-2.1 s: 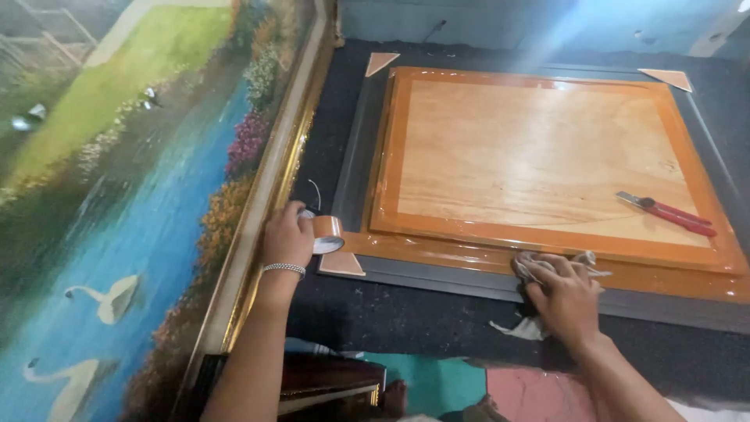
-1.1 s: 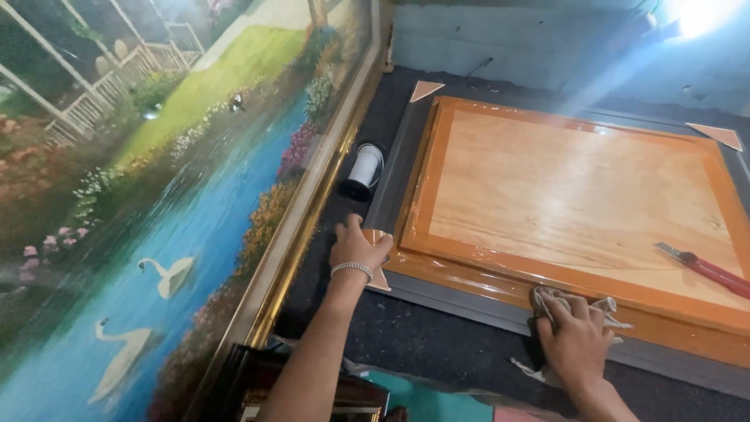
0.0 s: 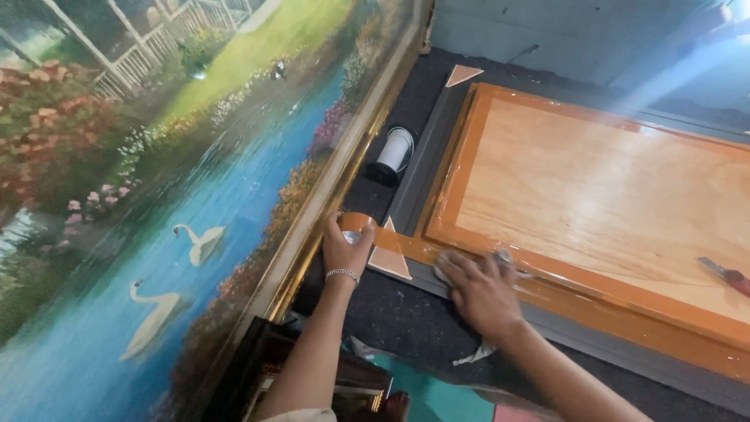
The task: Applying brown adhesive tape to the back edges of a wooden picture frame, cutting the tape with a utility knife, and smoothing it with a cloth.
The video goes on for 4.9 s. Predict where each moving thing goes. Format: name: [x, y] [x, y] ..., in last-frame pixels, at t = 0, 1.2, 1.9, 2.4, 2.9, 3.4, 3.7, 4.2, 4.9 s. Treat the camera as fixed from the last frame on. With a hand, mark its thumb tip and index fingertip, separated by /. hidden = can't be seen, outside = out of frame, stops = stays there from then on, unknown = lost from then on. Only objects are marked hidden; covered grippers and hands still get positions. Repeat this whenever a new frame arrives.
grey cloth rag: [480, 272] [412, 237] [574, 314] [531, 288] outside outside outside outside outside
left hand: [372, 227]/[341, 214] [369, 222]/[341, 214] [363, 237]/[330, 223] [505, 289]/[510, 264] [586, 321]/[584, 297] [669, 375]/[683, 349] [674, 381]/[688, 350] [686, 404]/[721, 362] [679, 403]/[699, 360]
right hand: [457, 289]/[439, 260] [382, 261]/[382, 259] [541, 317]/[529, 288] [460, 291]/[461, 271] [731, 385]/[731, 357] outside [749, 395]/[736, 365] outside/[749, 369] [735, 356]/[740, 355]

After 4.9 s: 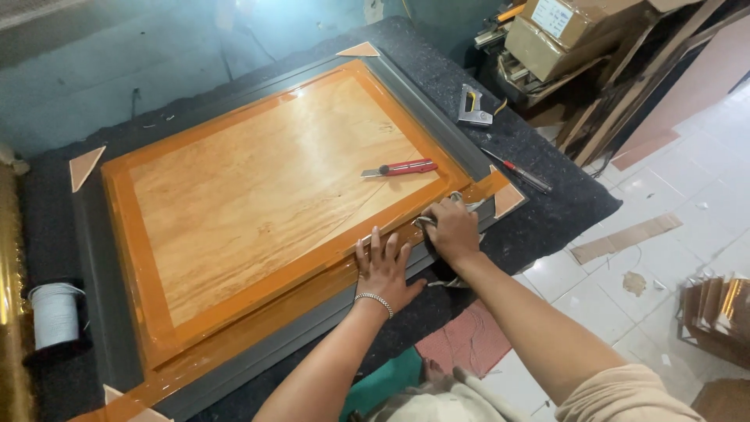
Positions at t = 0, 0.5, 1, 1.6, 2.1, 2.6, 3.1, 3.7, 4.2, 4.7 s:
grey cloth rag: [451, 211] [497, 198] [497, 198] [497, 198] [497, 198] [497, 198] [497, 198] [497, 198] [497, 198] [392, 262]
screwdriver with clear and red handle: [519, 171] [519, 171] [518, 168] [478, 195] [444, 201] [442, 200] [446, 205] [475, 181] [350, 206] [350, 206]
left hand: [422, 285]/[409, 246] [423, 285]/[416, 239] [421, 280]/[414, 237] [422, 285]/[415, 240] [421, 281]/[412, 236] [421, 282]/[412, 239] [421, 282]/[412, 238] [424, 282]/[418, 231] [403, 292]/[402, 253] [369, 315]/[348, 275]
right hand: [423, 222]/[425, 218] [440, 179]/[438, 165] [535, 182]/[532, 152] [451, 208]/[460, 202] [426, 205]/[437, 205] [423, 205]/[437, 198] [431, 209]/[441, 207] [459, 189]/[465, 190] [400, 189]/[402, 181] [360, 283]/[362, 267]

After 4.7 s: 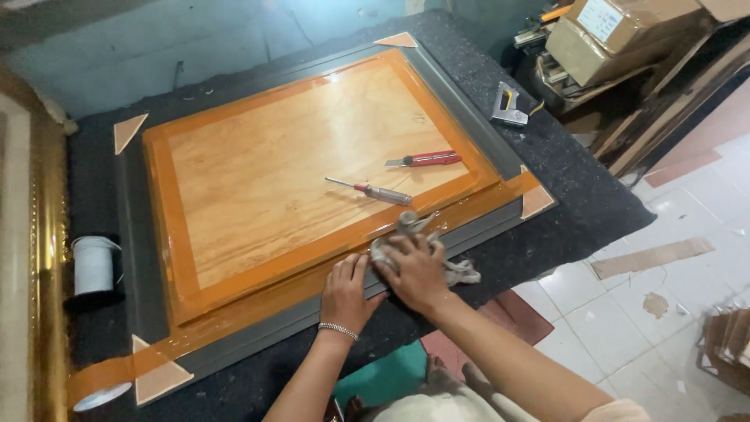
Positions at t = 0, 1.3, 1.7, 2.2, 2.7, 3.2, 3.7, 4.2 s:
roll of brown tape: [101, 384] [101, 384] [101, 384] [101, 384] [101, 384] [101, 384] [98, 386] [130, 395]
grey cloth rag: [412, 246] [485, 213] [540, 202] [569, 186] stops
red utility knife: [427, 159] [427, 159] [427, 159] [414, 153] [186, 356] [138, 399] outside [225, 242]
left hand: [383, 298]/[366, 257] [381, 310]/[352, 272] [440, 277]/[422, 235] [316, 278]/[307, 255] outside outside [70, 414]/[40, 404] outside/[110, 409]
right hand: [378, 265]/[380, 250] [463, 221]/[465, 212] [557, 160]/[553, 174] [411, 161]/[417, 163] [159, 342]/[165, 353] [116, 373]/[125, 393] outside [235, 261]/[226, 238]

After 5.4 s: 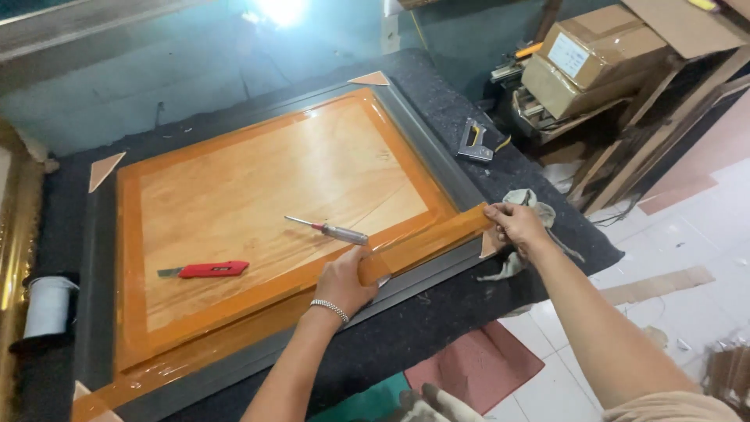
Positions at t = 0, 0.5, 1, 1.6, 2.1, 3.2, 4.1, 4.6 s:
roll of brown tape: [370, 270] [350, 257] [358, 275] [355, 277] [356, 279] [90, 391] [92, 375] [74, 389]
left hand: [377, 286]/[370, 259] [375, 270]/[363, 270] [386, 277]/[353, 255] [385, 277]/[349, 255] [391, 285]/[377, 288] outside/[85, 402] [103, 396]/[63, 399] [88, 404]/[25, 402]
right hand: [484, 208]/[490, 211] [473, 201]/[474, 193] [471, 217]/[473, 202] [462, 212]/[465, 198] [470, 226]/[457, 212] [348, 258]/[350, 233] [155, 346]/[160, 324] [115, 406]/[136, 349]

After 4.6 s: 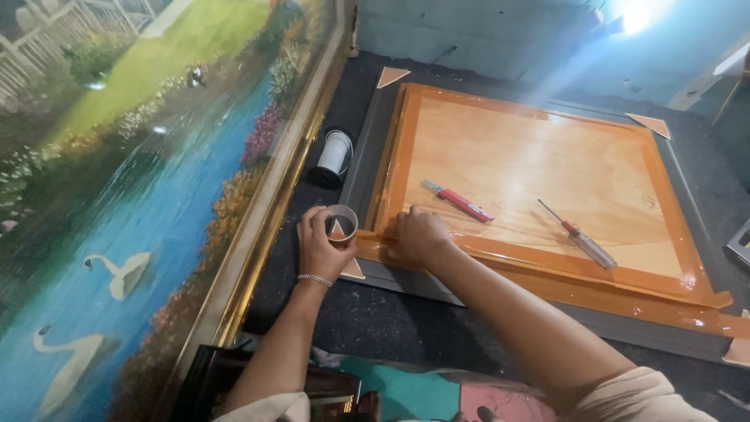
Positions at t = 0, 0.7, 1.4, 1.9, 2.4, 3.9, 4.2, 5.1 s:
roll of brown tape: [340, 225] [335, 220] [335, 219] [340, 213] [339, 213] [308, 225] stops
red utility knife: [459, 203] [459, 203] [446, 195] [379, 276] [363, 265] [422, 253] [424, 253] [481, 255]
left hand: [353, 243]/[332, 214] [352, 235]/[324, 214] [353, 236]/[324, 209] [356, 227]/[327, 203] [357, 228]/[326, 202] [375, 221]/[371, 218] [374, 223]/[375, 222] [388, 209]/[382, 222]
right hand: [375, 257]/[400, 227] [370, 253]/[394, 238] [451, 216]/[460, 204] [373, 250]/[360, 265] [360, 242]/[347, 260] [406, 270]/[414, 270] [406, 269]/[415, 270] [463, 250]/[466, 268]

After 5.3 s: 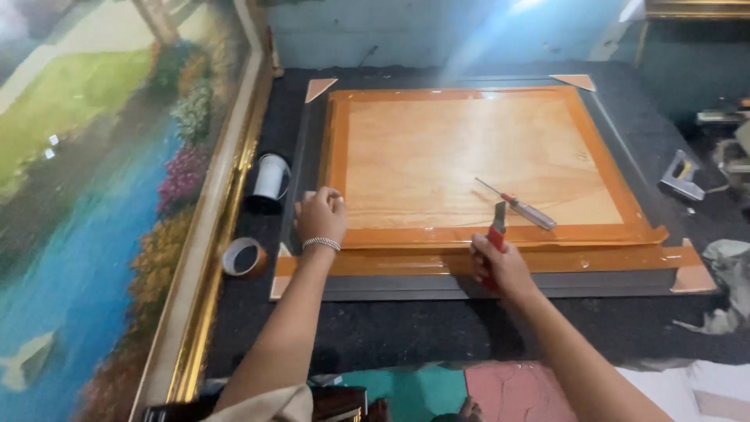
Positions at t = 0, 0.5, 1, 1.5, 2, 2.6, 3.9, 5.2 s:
grey cloth rag: [727, 279] [727, 279] [727, 279] [727, 279] [727, 279] [727, 279] [727, 279] [643, 248]
red utility knife: [495, 239] [727, 235] [698, 225] [712, 222] [706, 225] [696, 227] [499, 242] [453, 205]
left hand: [339, 200]/[337, 199] [615, 255]/[612, 232] [666, 262]/[648, 247] [631, 260]/[626, 243] [621, 235]/[615, 235] [623, 290]/[618, 245] [387, 269]/[363, 238] [582, 282]/[570, 235]
right hand: [471, 235]/[473, 250] [687, 238]/[697, 244] [660, 240]/[659, 237] [670, 240]/[669, 229] [659, 238]/[662, 225] [657, 237]/[666, 230] [474, 242]/[484, 237] [670, 265]/[686, 237]

